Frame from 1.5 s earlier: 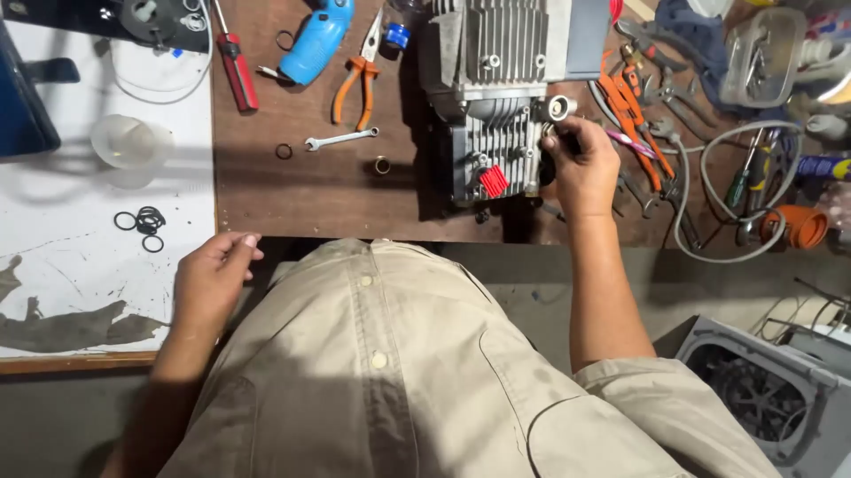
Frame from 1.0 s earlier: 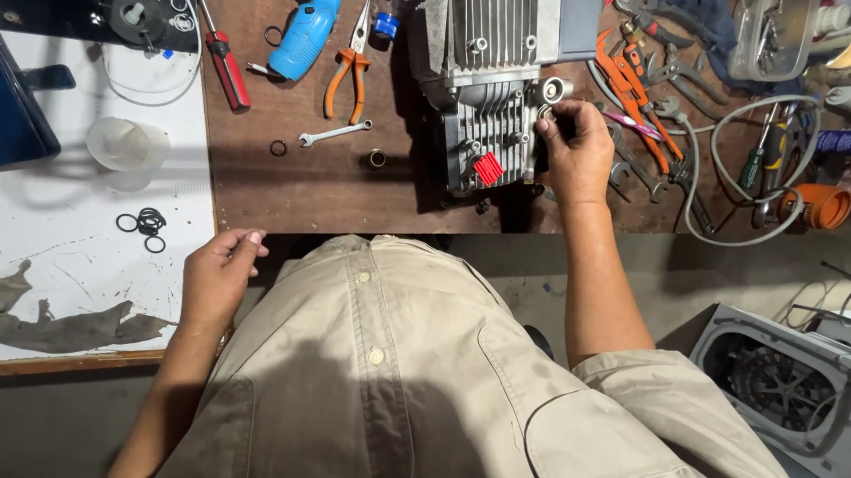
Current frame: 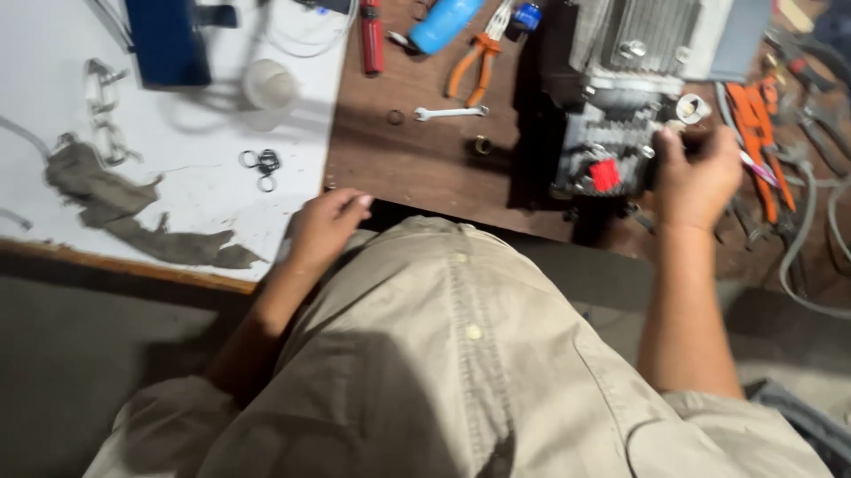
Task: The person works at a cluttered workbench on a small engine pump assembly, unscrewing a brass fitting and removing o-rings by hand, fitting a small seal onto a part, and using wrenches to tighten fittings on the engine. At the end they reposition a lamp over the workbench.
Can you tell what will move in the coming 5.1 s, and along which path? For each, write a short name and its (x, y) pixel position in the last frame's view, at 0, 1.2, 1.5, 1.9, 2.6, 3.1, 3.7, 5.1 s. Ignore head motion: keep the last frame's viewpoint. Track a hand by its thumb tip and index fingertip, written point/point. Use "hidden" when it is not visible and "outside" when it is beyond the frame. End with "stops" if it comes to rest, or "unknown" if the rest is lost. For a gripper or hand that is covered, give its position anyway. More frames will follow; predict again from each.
brass hex plug: (674, 129) (660, 131) stops
thin metal needle: hidden hidden hidden (711, 125) (687, 181) (668, 225) (639, 160) (637, 164)
left hand: (365, 199)/(369, 201) (380, 226)/(386, 226) (416, 204)/(420, 204) (434, 213)/(435, 212) (495, 264)/(493, 261) (678, 224)/(658, 226) (633, 218)/(625, 211) (631, 216)/(624, 212)
right hand: (667, 130)/(685, 139) (660, 140)/(677, 134) (647, 136)/(674, 132) (712, 216)/(732, 205) (739, 125)/(745, 122) (686, 233)/(686, 222) (657, 167)/(672, 164) (661, 166)/(677, 167)

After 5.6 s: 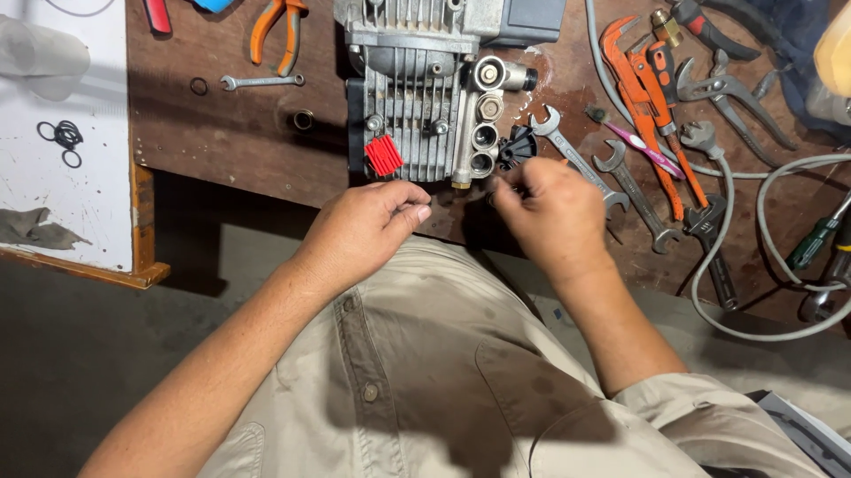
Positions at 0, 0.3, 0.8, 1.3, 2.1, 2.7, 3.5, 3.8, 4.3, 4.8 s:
thin metal needle: hidden hidden hidden hidden (499, 167) (492, 133) (495, 139) (496, 124) (500, 117) (502, 116)
left hand: (421, 209)/(427, 204) (422, 209)/(428, 204) (421, 209)/(428, 202) (418, 210)/(423, 204) (454, 192)/(461, 168) (449, 212)/(454, 204) (451, 209)/(454, 202) (455, 208)/(459, 200) (476, 167)/(473, 148) (449, 172)/(472, 157)
right hand: (498, 185)/(513, 186) (485, 183)/(501, 186) (484, 180)/(502, 180) (491, 175)/(505, 178) (505, 174)/(502, 165) (497, 137)/(503, 125) (501, 141)/(505, 131) (513, 129)/(514, 130) (515, 120)/(515, 125) (516, 118)/(513, 122)

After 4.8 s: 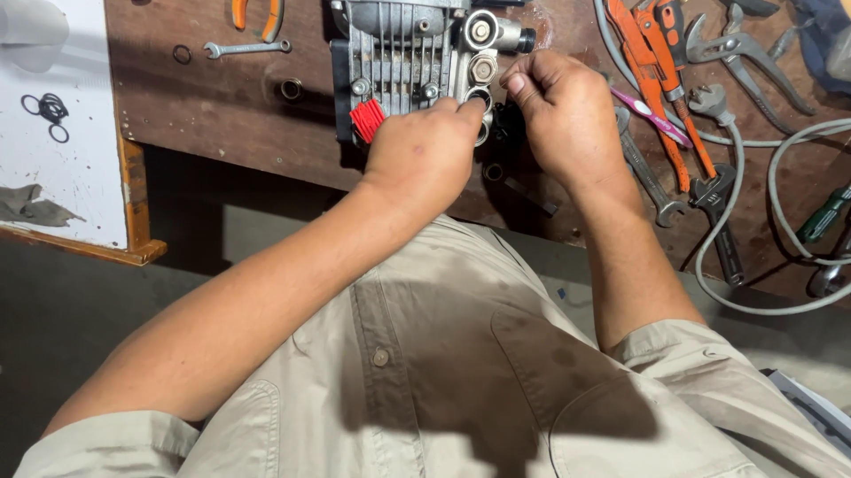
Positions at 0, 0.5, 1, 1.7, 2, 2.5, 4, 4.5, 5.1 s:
thin metal needle: (500, 81) (481, 134) (461, 186) (266, 166) (298, 139) (280, 138) (479, 195) (540, 200) hidden
worn black o-ring: hidden hidden (248, 150) (197, 60) stops
black rubber o-ring: hidden hidden hidden hidden hidden (45, 126) hidden (488, 99) (489, 102)
left hand: (444, 141)/(468, 125) (462, 136)/(465, 141) (251, 164)/(247, 164) (197, 102)/(163, 71) (139, 154)/(118, 149) (67, 123)/(41, 112) (417, 170)/(422, 163) (471, 117)/(474, 125) (457, 167)/(466, 148)
right hand: (514, 80)/(511, 86) (549, 80)/(541, 72) (483, 177)/(474, 180) (273, 150)/(276, 155) (304, 122)/(307, 129) (284, 121)/(290, 134) (497, 176)/(496, 178) (562, 182)/(559, 183) (527, 163)/(518, 138)

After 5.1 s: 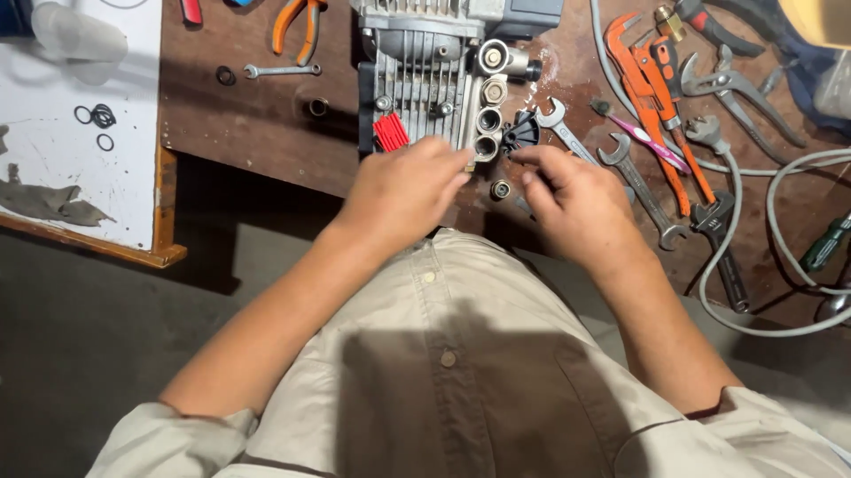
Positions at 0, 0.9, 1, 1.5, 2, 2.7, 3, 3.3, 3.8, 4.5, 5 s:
left hand: (458, 178)/(467, 162) (237, 93)/(254, 122) (236, 93)/(253, 122) (238, 91)/(253, 122) (238, 91)/(254, 121) (237, 91)/(254, 123) (238, 91)/(254, 122) (240, 92)/(255, 123) (236, 90)/(253, 121) (210, 130)/(229, 143) (221, 136)/(222, 131)
right hand: (524, 176)/(516, 154) (497, 174)/(491, 120) (507, 170)/(492, 123) (510, 187)/(489, 116) (503, 183)/(491, 117) (527, 185)/(489, 116) (499, 154)/(511, 137) (492, 160)/(502, 139) (537, 172)/(533, 167) (442, 208)/(443, 217) (353, 212)/(358, 219)

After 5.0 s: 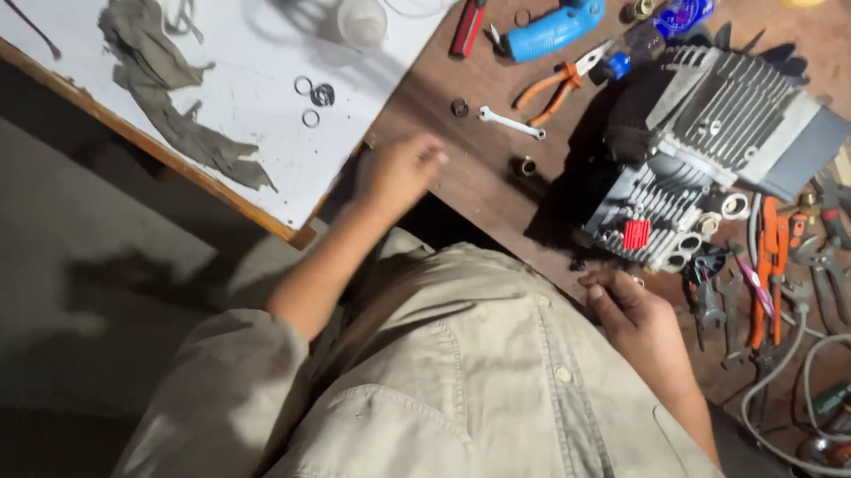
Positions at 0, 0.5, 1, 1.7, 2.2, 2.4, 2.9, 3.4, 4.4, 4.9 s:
thin metal needle: hidden hidden hidden hidden hidden hidden (706, 336) (705, 363) (676, 360) (684, 360)
small metal pump valve: hidden hidden hidden (559, 259) (619, 299) (644, 297) (671, 333) (689, 360) (668, 360) (671, 361)
left hand: (442, 158)/(438, 150) (462, 140)/(462, 131) (529, 246)/(528, 235) (553, 270)/(564, 252) (618, 309)/(620, 284) (646, 302)/(645, 284) (672, 339)/(678, 320) (697, 369)/(698, 354) (672, 371)/(669, 351) (674, 370)/(673, 354)
right hand: (595, 288)/(585, 291) (594, 308)/(595, 321) (597, 321)/(594, 324) (644, 328)/(640, 325) (670, 328)/(661, 322) (672, 328)/(663, 320) (722, 353)/(708, 325) (721, 367)/(704, 360) (687, 357)/(680, 357) (693, 361)/(686, 364)

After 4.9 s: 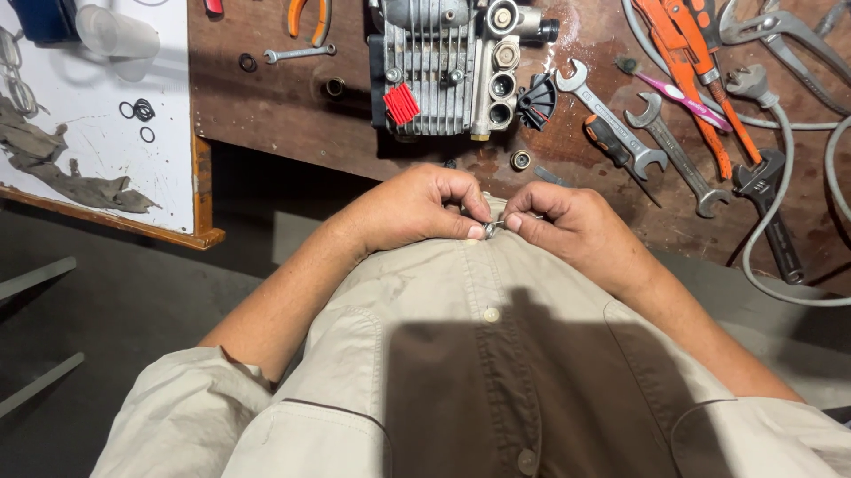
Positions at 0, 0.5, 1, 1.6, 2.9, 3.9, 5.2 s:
small metal pump valve: (488, 228) (487, 229) (488, 227) (492, 225) (496, 224) (496, 224) (497, 211)
left hand: (489, 236)/(494, 219) (489, 236)/(496, 218) (489, 234)/(497, 217) (490, 230)/(501, 216) (501, 212)/(509, 219) (502, 207)/(497, 225) (497, 205)/(502, 204)
right hand: (509, 219)/(509, 225) (504, 217)/(504, 225) (508, 216)/(509, 225) (508, 214)/(510, 222) (519, 217)/(524, 223) (520, 219)/(524, 221) (523, 211)/(530, 214)

